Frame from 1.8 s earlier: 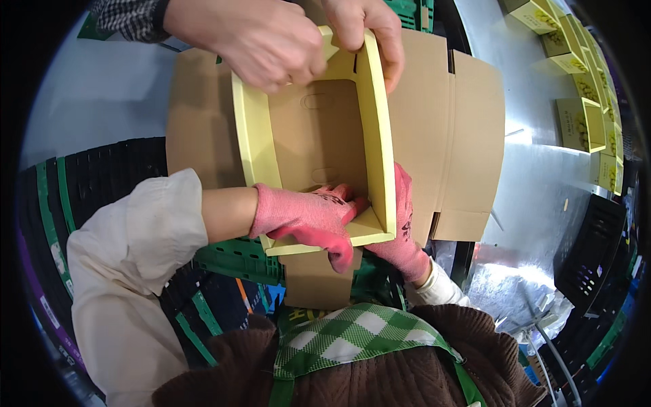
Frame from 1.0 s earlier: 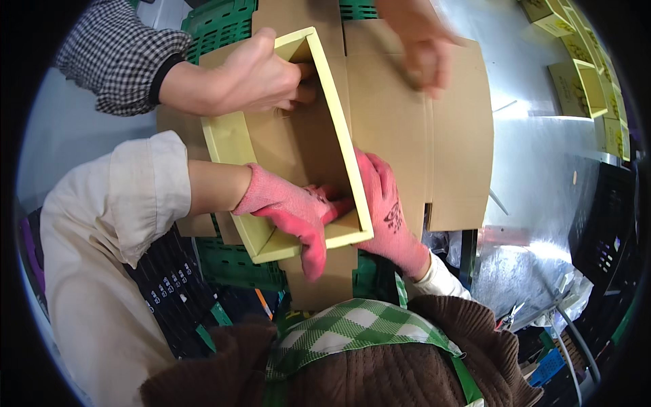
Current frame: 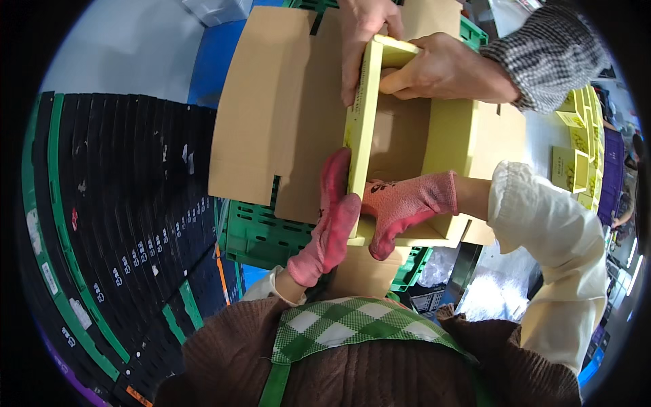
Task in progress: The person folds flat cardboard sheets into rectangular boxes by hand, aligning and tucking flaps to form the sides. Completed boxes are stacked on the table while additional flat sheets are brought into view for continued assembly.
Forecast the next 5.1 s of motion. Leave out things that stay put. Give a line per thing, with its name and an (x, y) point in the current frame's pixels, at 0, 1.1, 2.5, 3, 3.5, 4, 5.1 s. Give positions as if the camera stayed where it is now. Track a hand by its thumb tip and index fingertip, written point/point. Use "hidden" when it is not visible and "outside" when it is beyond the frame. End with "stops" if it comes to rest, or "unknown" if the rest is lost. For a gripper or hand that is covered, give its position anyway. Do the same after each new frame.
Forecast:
yellow cardboard box: (409, 142) (453, 199) hidden hidden hidden hidden hidden
bundle of flat cardboard sheets: hidden outside outside outside outside (403, 295) (411, 168)
red-handled scissors: hidden (471, 335) (471, 335) (471, 335) (471, 335) (471, 335) (468, 312)
white plastic strap: hidden hidden outside (426, 406) outside (432, 160) (426, 132)
left hand: (347, 198)/(343, 154) (385, 286)/(399, 259) (455, 389)/(454, 382) outside/(425, 397) outside (157, 217)/(147, 172) (352, 114)/(352, 102)
right hand: (373, 254)/(350, 228) (464, 299)/(466, 289) outside (357, 406)/(358, 398) (368, 402)/(369, 393) (374, 321)/(374, 300) (455, 309)/(464, 303)

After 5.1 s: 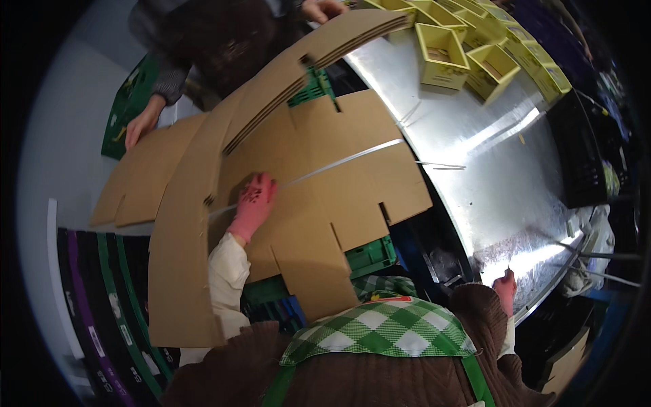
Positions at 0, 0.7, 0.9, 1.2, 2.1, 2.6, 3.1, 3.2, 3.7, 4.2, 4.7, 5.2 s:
red-handled scissors: (509, 271) (326, 223) (319, 212) (354, 223) (529, 271) (529, 281) (529, 281) (529, 281) (529, 281) hidden hidden hidden
white plastic strap: (325, 167) (331, 173) (326, 172) (263, 217) (262, 313) stops
yellow cardboard box: hidden hidden hidden hidden hidden (279, 191) (275, 185) (277, 183) (285, 181) (280, 180) (271, 176) (275, 159)
left hand: (273, 190)/(268, 183) (293, 189)/(290, 189) (287, 195)/(287, 199) (256, 231)/(257, 223) (339, 339)/(330, 334) (292, 332)/(283, 328) (330, 306)/(301, 282) (330, 311)/(304, 286) (220, 252)/(207, 247) (241, 199)/(217, 186) (252, 255)/(253, 215) (290, 211)/(280, 182)
right hand: (495, 278)/(502, 266) (326, 218)/(326, 233) (310, 216)/(311, 221) (354, 228)/(362, 222) (517, 271)/(534, 267) (430, 228)/(440, 206) (333, 281)/(344, 251) (339, 285)/(347, 258) (386, 192)/(392, 178) (328, 156)/(336, 133) (349, 178)/(312, 166) (313, 191)/(313, 178)

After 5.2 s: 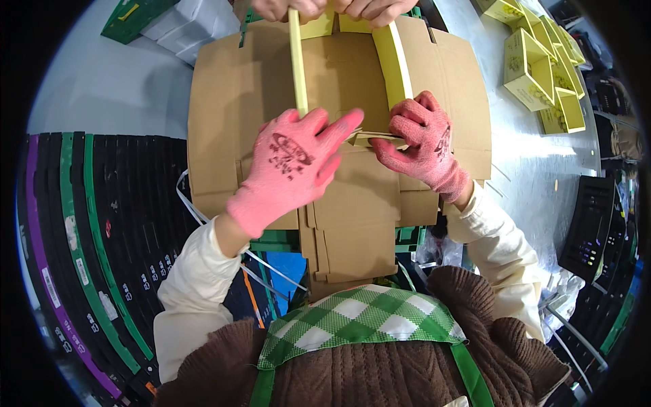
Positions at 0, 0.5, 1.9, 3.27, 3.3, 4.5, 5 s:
yellow cardboard box: (348, 81) (344, 79) (341, 104) (365, 128) (363, 127) (336, 80) (336, 80)
left hand: (340, 157)/(345, 116) (346, 145)/(322, 131) (345, 205)/(346, 180) (311, 173)/(311, 135) (287, 165)/(280, 130) (235, 168)/(194, 156) (226, 163)/(200, 161)
right hand: (381, 145)/(392, 130) (399, 242)/(371, 239) (378, 200)/(369, 181) (362, 234)/(344, 171) (356, 233)/(338, 178) (474, 178)/(502, 166) (474, 150)/(490, 152)

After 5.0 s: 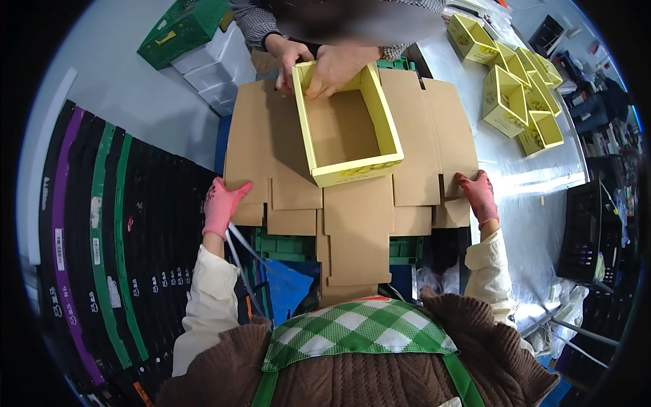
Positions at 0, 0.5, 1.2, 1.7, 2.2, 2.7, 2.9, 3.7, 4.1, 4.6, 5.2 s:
yellow cardboard box: (351, 158) (346, 148) (349, 144) (354, 134) (344, 127) (349, 127) (338, 120) (348, 117) (344, 115) (346, 113) (336, 133)
left hand: (251, 184)/(226, 183) (245, 172)/(224, 178) (238, 163)/(217, 152) (309, 168)/(279, 142) (314, 152)/(314, 106) (306, 219)/(320, 179) (311, 165)/(299, 154) (362, 158)/(341, 150) (325, 151)/(324, 132) (344, 156)/(343, 129) (331, 205)/(322, 171)
right hand: (457, 174)/(473, 176) (456, 169)/(477, 160) (461, 165)/(470, 152) (417, 168)/(434, 154) (386, 156)/(406, 118) (402, 197)/(382, 172) (393, 180)/(393, 157) (398, 248)/(373, 241) (384, 121)/(377, 110) (380, 168)/(369, 119) (363, 188)/(364, 177)

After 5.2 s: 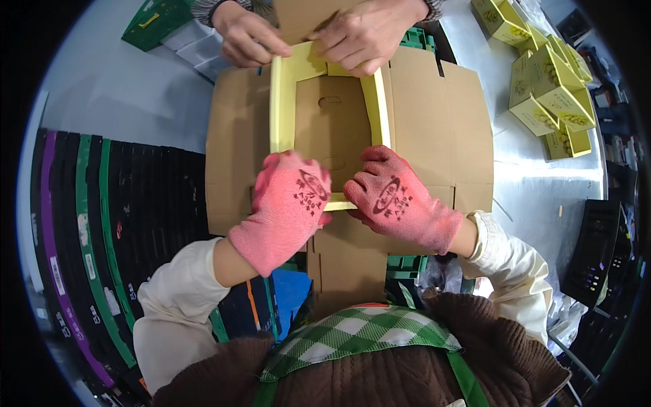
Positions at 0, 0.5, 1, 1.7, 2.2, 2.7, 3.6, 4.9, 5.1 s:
yellow cardboard box: (330, 127) (323, 145) (321, 156) (338, 136) (377, 160) (353, 125) (580, 68) stops
yellow cardboard box: hidden hidden hidden hidden hidden hidden (351, 143) (349, 132) (349, 128)
left hand: (319, 221)/(308, 180) (356, 242)/(377, 197) (337, 251)/(352, 231) (265, 217)/(246, 178) (249, 186)/(273, 144) (254, 175)/(271, 142) (226, 199)/(199, 189) (231, 157)/(213, 150) (218, 154)/(204, 146)
right hand: (357, 204)/(359, 192) (360, 215)/(386, 144) (368, 210)/(383, 153) (317, 232)/(319, 199) (327, 231)/(301, 188) (333, 200)/(310, 184) (483, 220)/(503, 207) (480, 177)/(486, 185) (486, 184)/(495, 186)

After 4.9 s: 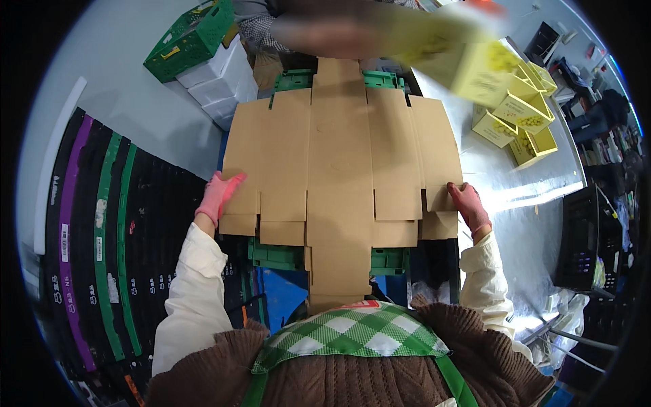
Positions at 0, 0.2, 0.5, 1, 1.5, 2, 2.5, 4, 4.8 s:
yellow cardboard box: (341, 158) (341, 152) (340, 156) (345, 161) (340, 151) (334, 144) (341, 137) (344, 137) (335, 152)
left hand: (245, 175)/(228, 171) (236, 169)/(222, 165) (265, 179)/(247, 145) (297, 183)/(266, 171) (321, 223)/(328, 193) (326, 180)/(315, 161) (353, 188)/(325, 181) (350, 188)/(343, 175) (365, 211)/(375, 195)
right hand: (450, 184)/(459, 194) (455, 188)/(466, 191) (427, 181)/(438, 170) (399, 182)/(424, 172) (375, 165)/(370, 141) (374, 194)/(375, 173) (390, 235)/(372, 217) (379, 191)/(369, 176) (376, 198)/(379, 155)

